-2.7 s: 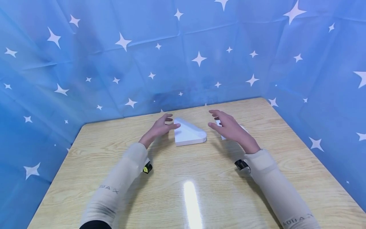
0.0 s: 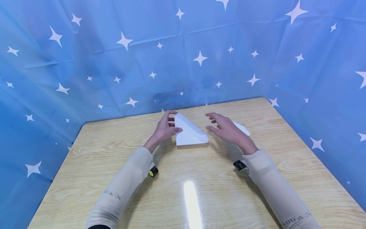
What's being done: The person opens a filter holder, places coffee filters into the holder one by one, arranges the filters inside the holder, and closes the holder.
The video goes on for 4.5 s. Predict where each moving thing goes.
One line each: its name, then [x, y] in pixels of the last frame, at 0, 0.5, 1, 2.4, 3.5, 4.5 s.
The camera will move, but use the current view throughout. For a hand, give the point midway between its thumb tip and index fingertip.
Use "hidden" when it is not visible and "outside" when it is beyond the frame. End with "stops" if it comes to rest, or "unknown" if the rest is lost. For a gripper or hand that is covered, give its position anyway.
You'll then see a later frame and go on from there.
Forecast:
white filter holder with translucent lid: [188, 133] [188, 133] [188, 135] [188, 140] [187, 144] [187, 145]
left hand: [184, 121] [184, 122] [184, 123] [187, 139] stops
right hand: [210, 121] [209, 121] [205, 122] [197, 124] [185, 132] [184, 132]

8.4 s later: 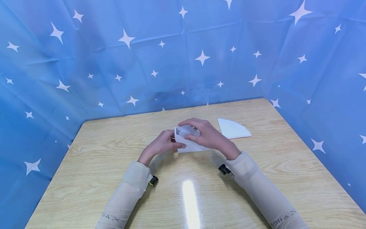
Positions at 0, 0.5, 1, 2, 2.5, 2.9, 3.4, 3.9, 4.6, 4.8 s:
right hand: [186, 132] [187, 132] [189, 131] [191, 128] [192, 128] [194, 127] [195, 127] [198, 126] [201, 126] [202, 125]

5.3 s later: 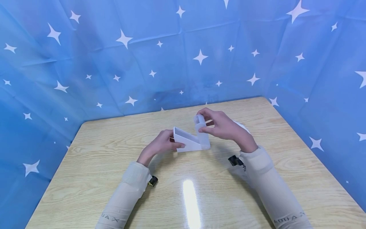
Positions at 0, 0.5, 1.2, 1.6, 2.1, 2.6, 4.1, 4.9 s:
right hand: [202, 124] [205, 124] [207, 123] [207, 123] [208, 123] [209, 122] [215, 123] [219, 123]

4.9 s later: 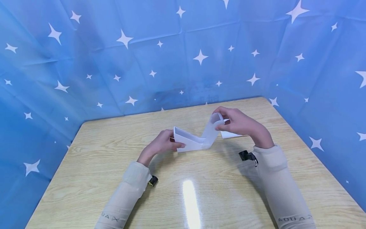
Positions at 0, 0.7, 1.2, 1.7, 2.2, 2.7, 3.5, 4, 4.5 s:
right hand: [219, 123] [221, 124] [223, 124] [225, 124] [227, 125] [228, 125] [230, 126] [230, 126] [228, 123]

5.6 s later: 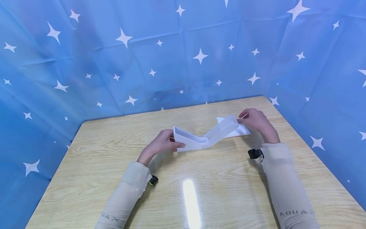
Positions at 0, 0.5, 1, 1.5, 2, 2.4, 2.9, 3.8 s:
white paper coffee filter: [232, 129] [232, 129] [232, 129] [232, 128] [231, 128] [232, 127] [233, 126] [231, 121]
right hand: [243, 118] [245, 126] [245, 127] [245, 127] [245, 127] [245, 126] [246, 125] [246, 121]

